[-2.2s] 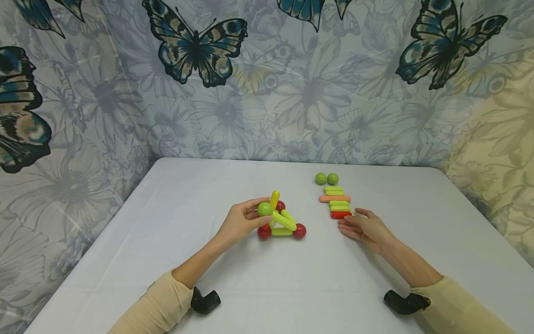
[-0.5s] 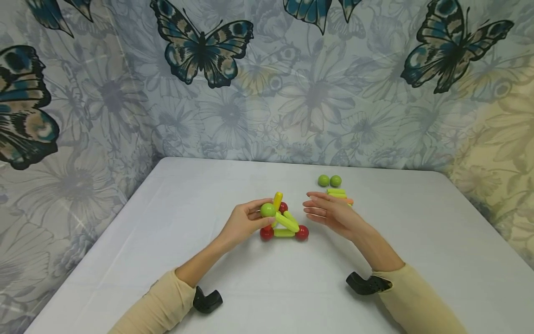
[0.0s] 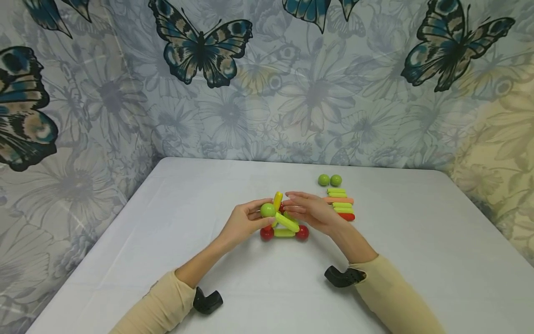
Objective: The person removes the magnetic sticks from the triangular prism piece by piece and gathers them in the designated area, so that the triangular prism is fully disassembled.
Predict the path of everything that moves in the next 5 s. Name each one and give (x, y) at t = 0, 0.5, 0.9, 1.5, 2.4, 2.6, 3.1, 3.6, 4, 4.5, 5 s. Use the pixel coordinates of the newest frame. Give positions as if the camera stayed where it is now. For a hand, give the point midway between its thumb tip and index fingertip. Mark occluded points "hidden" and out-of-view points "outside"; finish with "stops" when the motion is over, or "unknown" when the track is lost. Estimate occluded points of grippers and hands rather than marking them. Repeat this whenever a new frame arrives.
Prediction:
long yellow magnetic stick: (278, 200) (277, 201) (277, 200) (279, 199) (280, 198) (279, 198) (280, 198) (280, 198) (283, 199) (291, 195) (305, 196)
right hand: (296, 196) (285, 200) (283, 201) (282, 202) (285, 197) (284, 198) (285, 197) (285, 197) (291, 193) (301, 189) (316, 188)

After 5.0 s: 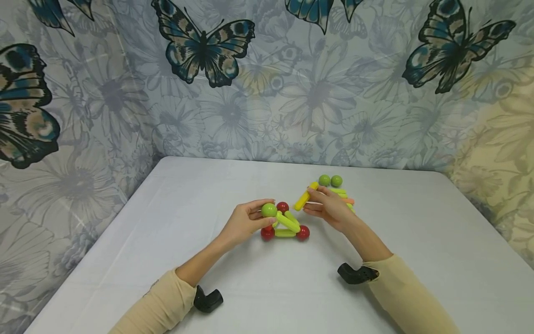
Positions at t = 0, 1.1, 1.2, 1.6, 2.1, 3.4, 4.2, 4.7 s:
long yellow magnetic stick: (306, 196) (331, 209) (332, 209) (340, 213) (345, 218) (350, 221) (346, 221) (346, 221)
right hand: (317, 189) (342, 204) (341, 204) (349, 206) (355, 212) (366, 221) (368, 220) (372, 218)

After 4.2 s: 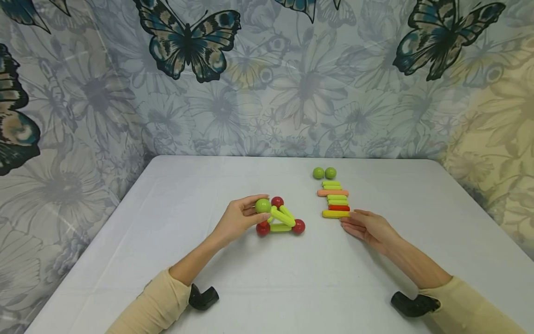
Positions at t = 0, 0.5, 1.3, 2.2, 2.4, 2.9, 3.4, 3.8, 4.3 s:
green magnetic ball: (263, 206) (263, 206) (263, 207) (263, 207) (263, 208) (262, 208) (263, 209) (266, 197) (286, 186)
right hand: (362, 211) (366, 209) (332, 196) (278, 202) (273, 205) (266, 211) (267, 212) (272, 201) (292, 186)

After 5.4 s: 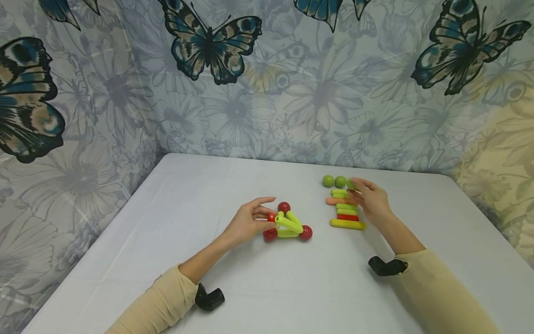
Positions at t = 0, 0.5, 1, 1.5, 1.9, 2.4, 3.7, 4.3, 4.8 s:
right hand: (362, 178) (370, 179) (367, 181) (365, 179) (366, 178) (371, 175) (332, 189) (301, 223) (296, 228)

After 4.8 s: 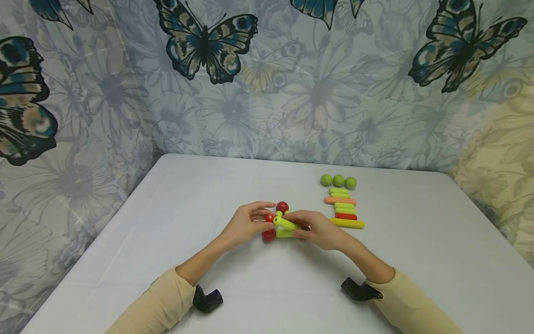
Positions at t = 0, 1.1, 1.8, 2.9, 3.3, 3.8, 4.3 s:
long lime-green magnetic stick: (286, 224) (290, 218) (297, 213) (324, 210) (339, 220) (349, 230) (349, 237)
right hand: (294, 228) (296, 224) (300, 215) (327, 203) (344, 208) (356, 215) (363, 224)

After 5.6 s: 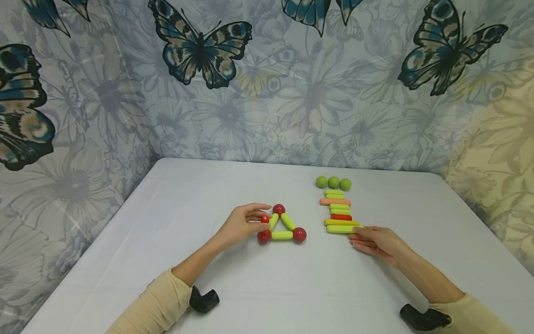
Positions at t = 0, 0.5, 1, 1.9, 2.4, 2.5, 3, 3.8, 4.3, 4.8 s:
short red magnetic stick: (264, 222) (265, 222) (265, 221) (264, 221) (265, 223) (265, 224) (265, 224) (265, 224) (266, 225) (275, 217)
left hand: (277, 218) (278, 218) (277, 218) (277, 218) (279, 223) (279, 225) (278, 229) stops
right hand: (363, 230) (364, 231) (362, 231) (372, 215) (345, 215) (340, 216) (313, 215) (271, 224) (270, 226) (280, 216)

